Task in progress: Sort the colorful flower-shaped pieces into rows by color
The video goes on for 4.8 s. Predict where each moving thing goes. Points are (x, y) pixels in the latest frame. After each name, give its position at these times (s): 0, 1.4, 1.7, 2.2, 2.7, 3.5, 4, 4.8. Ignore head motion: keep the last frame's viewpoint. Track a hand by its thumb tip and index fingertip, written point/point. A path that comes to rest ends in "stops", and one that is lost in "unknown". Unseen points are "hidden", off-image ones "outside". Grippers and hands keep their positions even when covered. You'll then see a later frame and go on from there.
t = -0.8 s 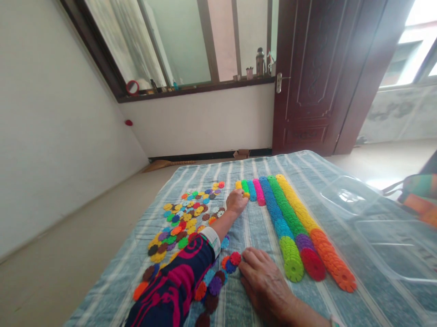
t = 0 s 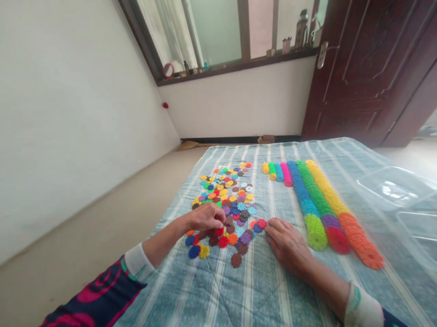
yellow flower-shaped piece: (224, 224) (267, 178) (270, 175) stops
yellow flower-shaped piece: (204, 252) (204, 252) (204, 252) (204, 252) (204, 252) (204, 252) (204, 252) (226, 223)
left hand: (219, 227)/(221, 230) (266, 178)/(267, 179) (268, 174)/(269, 175) (268, 176)/(269, 175) (268, 178)/(269, 177) (240, 198)/(240, 201) (204, 243)/(205, 246) (195, 247)/(200, 250)

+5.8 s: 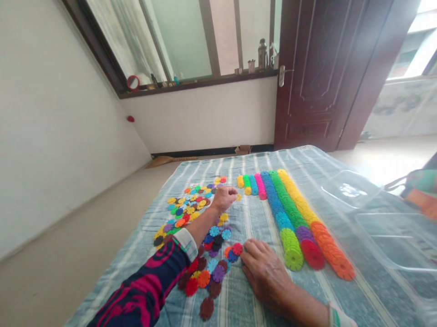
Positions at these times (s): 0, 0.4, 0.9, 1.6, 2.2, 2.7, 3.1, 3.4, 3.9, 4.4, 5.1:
yellow flower-shaped piece: (248, 191) (248, 191) (248, 191) (248, 191) (248, 189) (248, 189) (248, 189) (247, 189) (237, 186) (239, 183) (240, 181)
yellow flower-shaped piece: (238, 196) (238, 187) (240, 183) (240, 179) (240, 179) (240, 179) (240, 179) (240, 179) (240, 179) hidden hidden
left hand: (236, 197)/(238, 197) (235, 189)/(238, 187) (237, 184)/(240, 183) (246, 193)/(246, 189) (246, 193)/(246, 190) (245, 193)/(245, 192) (245, 193)/(245, 191) (245, 194)/(246, 191) (235, 189)/(235, 188) (238, 187)/(239, 185) (245, 192)/(245, 190)

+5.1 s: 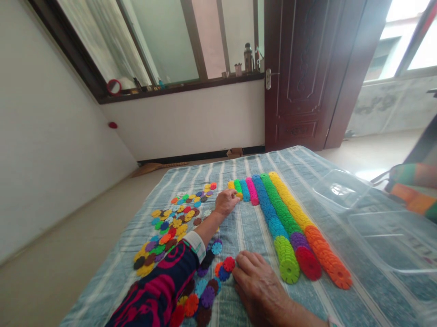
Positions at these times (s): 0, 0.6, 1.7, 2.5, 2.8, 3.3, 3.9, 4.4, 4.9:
yellow flower-shaped piece: (240, 196) (239, 195) (239, 195) (228, 190) (229, 192) (232, 193) stops
left hand: (237, 199)/(237, 196) (238, 198)/(238, 195) (238, 198)/(238, 196) (227, 193)/(226, 193) (229, 195)/(229, 193) (230, 196)/(229, 195) (228, 197)/(228, 196) (194, 217)/(194, 221) (165, 250)/(166, 254)

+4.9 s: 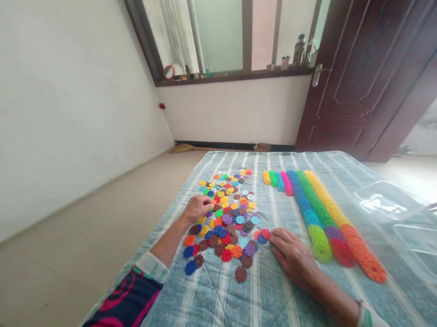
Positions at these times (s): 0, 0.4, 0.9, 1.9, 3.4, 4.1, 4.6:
green flower-shaped piece: hidden (205, 208) (209, 207) (271, 180) (275, 183) stops
green flower-shaped piece: (219, 213) (219, 213) (219, 213) (219, 213) (219, 213) (220, 212) (245, 197)
left hand: (212, 206)/(211, 210) (210, 211)/(210, 210) (210, 208)/(210, 212) (267, 181)/(268, 185) (233, 204)/(233, 206) (214, 217)/(215, 215) (239, 199)/(236, 199)

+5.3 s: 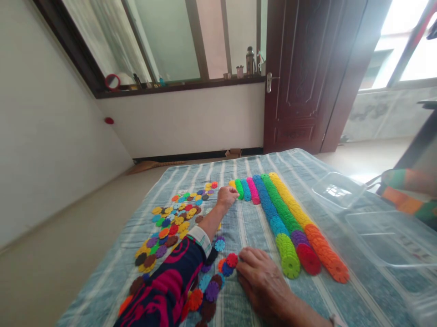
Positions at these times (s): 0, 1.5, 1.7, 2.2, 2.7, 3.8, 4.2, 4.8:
left hand: (238, 196)/(239, 195) (239, 200)/(240, 192) (240, 199)/(241, 192) (241, 199)/(242, 192) (240, 199)/(241, 192) (149, 260)/(148, 262) (151, 263)/(152, 265) (155, 258)/(153, 264)

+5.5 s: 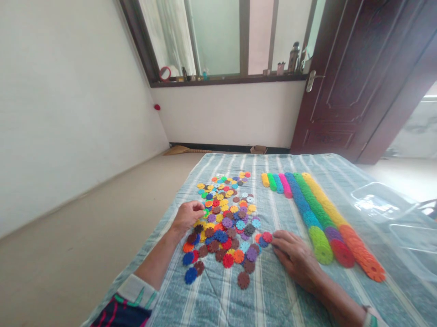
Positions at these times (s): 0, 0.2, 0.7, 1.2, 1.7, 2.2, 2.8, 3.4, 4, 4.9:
green flower-shaped piece: (204, 212) (222, 202) (270, 183) (273, 183) (273, 183) (274, 187) (274, 187) (274, 187) (274, 187) hidden
green flower-shaped piece: hidden hidden hidden hidden hidden hidden (204, 205) (206, 209) (218, 198) (269, 187)
left hand: (205, 213)/(203, 213) (222, 204)/(221, 205) (266, 186)/(269, 186) (268, 185)/(271, 184) (268, 188)/(269, 187) (257, 188)/(259, 190) (202, 210)/(204, 209) (201, 212)/(205, 210) (219, 199)/(214, 198) (267, 186)/(268, 185)

